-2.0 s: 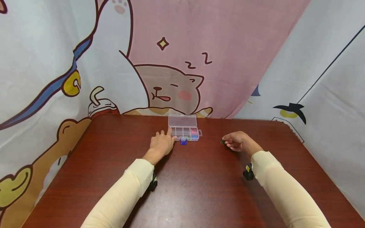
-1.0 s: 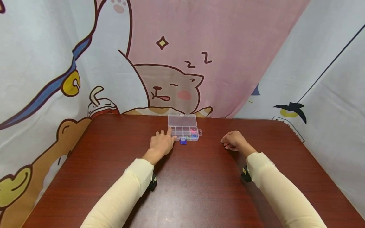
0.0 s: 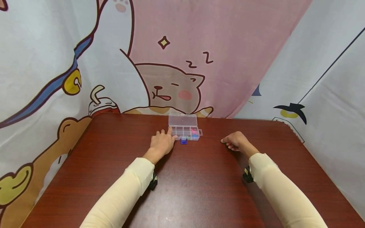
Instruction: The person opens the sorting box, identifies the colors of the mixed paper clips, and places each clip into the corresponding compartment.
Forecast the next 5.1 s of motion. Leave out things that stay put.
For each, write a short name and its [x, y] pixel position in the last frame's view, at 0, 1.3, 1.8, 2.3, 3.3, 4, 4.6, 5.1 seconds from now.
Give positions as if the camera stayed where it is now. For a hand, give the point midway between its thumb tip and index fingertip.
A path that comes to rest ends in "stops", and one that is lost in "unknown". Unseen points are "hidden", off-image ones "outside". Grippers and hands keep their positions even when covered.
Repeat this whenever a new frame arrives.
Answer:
right hand: [227, 142] [219, 134] [201, 129] [195, 130] [200, 135] stops

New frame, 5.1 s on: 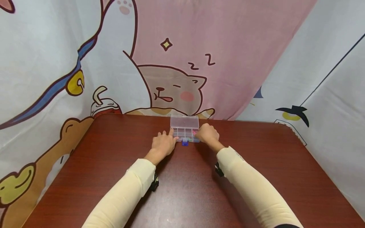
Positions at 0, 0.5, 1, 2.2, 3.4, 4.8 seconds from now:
right hand: [202, 136] [197, 133] [197, 131] [202, 125] [198, 125] [195, 136]

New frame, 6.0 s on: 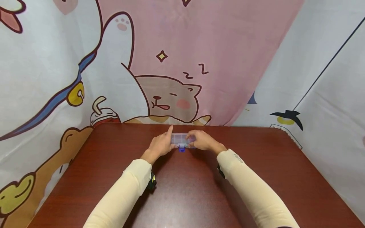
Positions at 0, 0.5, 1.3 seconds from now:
right hand: [192, 143] [193, 131] unknown

